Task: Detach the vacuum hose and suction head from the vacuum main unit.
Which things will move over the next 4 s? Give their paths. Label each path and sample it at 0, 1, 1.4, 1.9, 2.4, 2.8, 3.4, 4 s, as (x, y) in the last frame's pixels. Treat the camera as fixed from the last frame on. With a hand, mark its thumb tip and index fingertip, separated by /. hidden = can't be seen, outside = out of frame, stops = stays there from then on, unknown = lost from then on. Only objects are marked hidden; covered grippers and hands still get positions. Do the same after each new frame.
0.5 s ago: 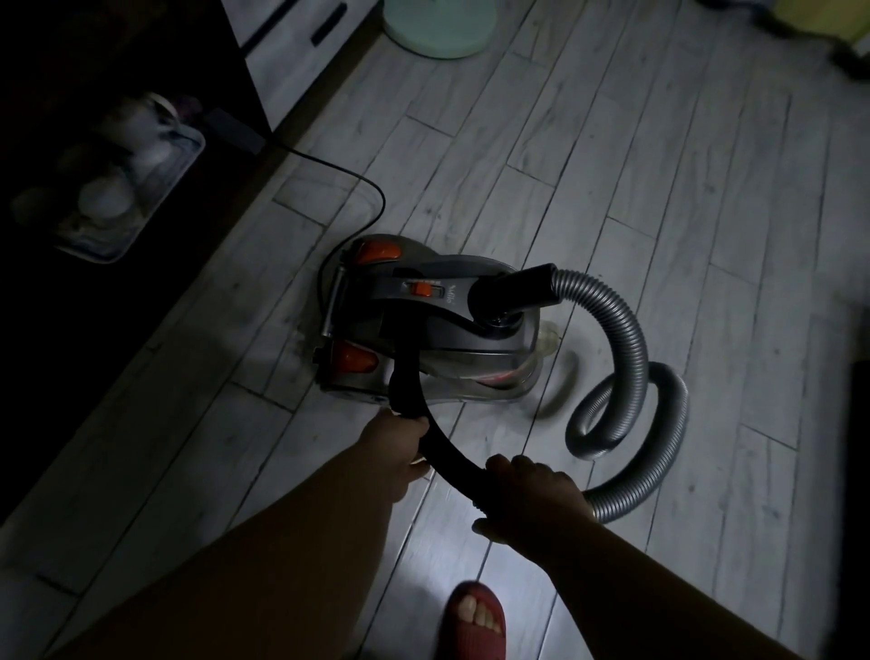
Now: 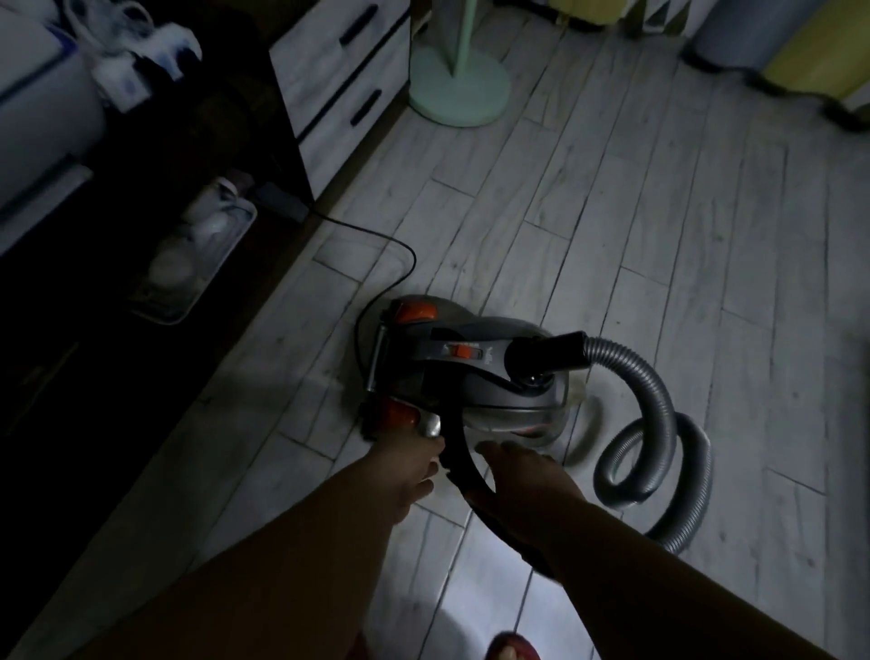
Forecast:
gray canister vacuum with orange buttons: (469, 377) (469, 377) (469, 377) (469, 377) (469, 377) (464, 381) (462, 380) (411, 318)
gray ribbed vacuum hose with black handle: (658, 456) (636, 377) (636, 377) (636, 377) (636, 377) (636, 377) (636, 377) (559, 324)
left hand: (445, 439)/(439, 431) (398, 336)/(404, 312) (413, 336)/(422, 314) (417, 330)/(425, 314) (423, 365)/(433, 322) (441, 370)/(453, 336) (441, 348)/(445, 345) (383, 284)/(392, 279)
right hand: (461, 487)/(475, 443) (411, 340)/(416, 300) (420, 335)/(416, 307) (418, 334)/(416, 307) (455, 342)/(466, 312) (477, 368)/(476, 332) (474, 357)/(475, 329) (415, 292)/(421, 272)

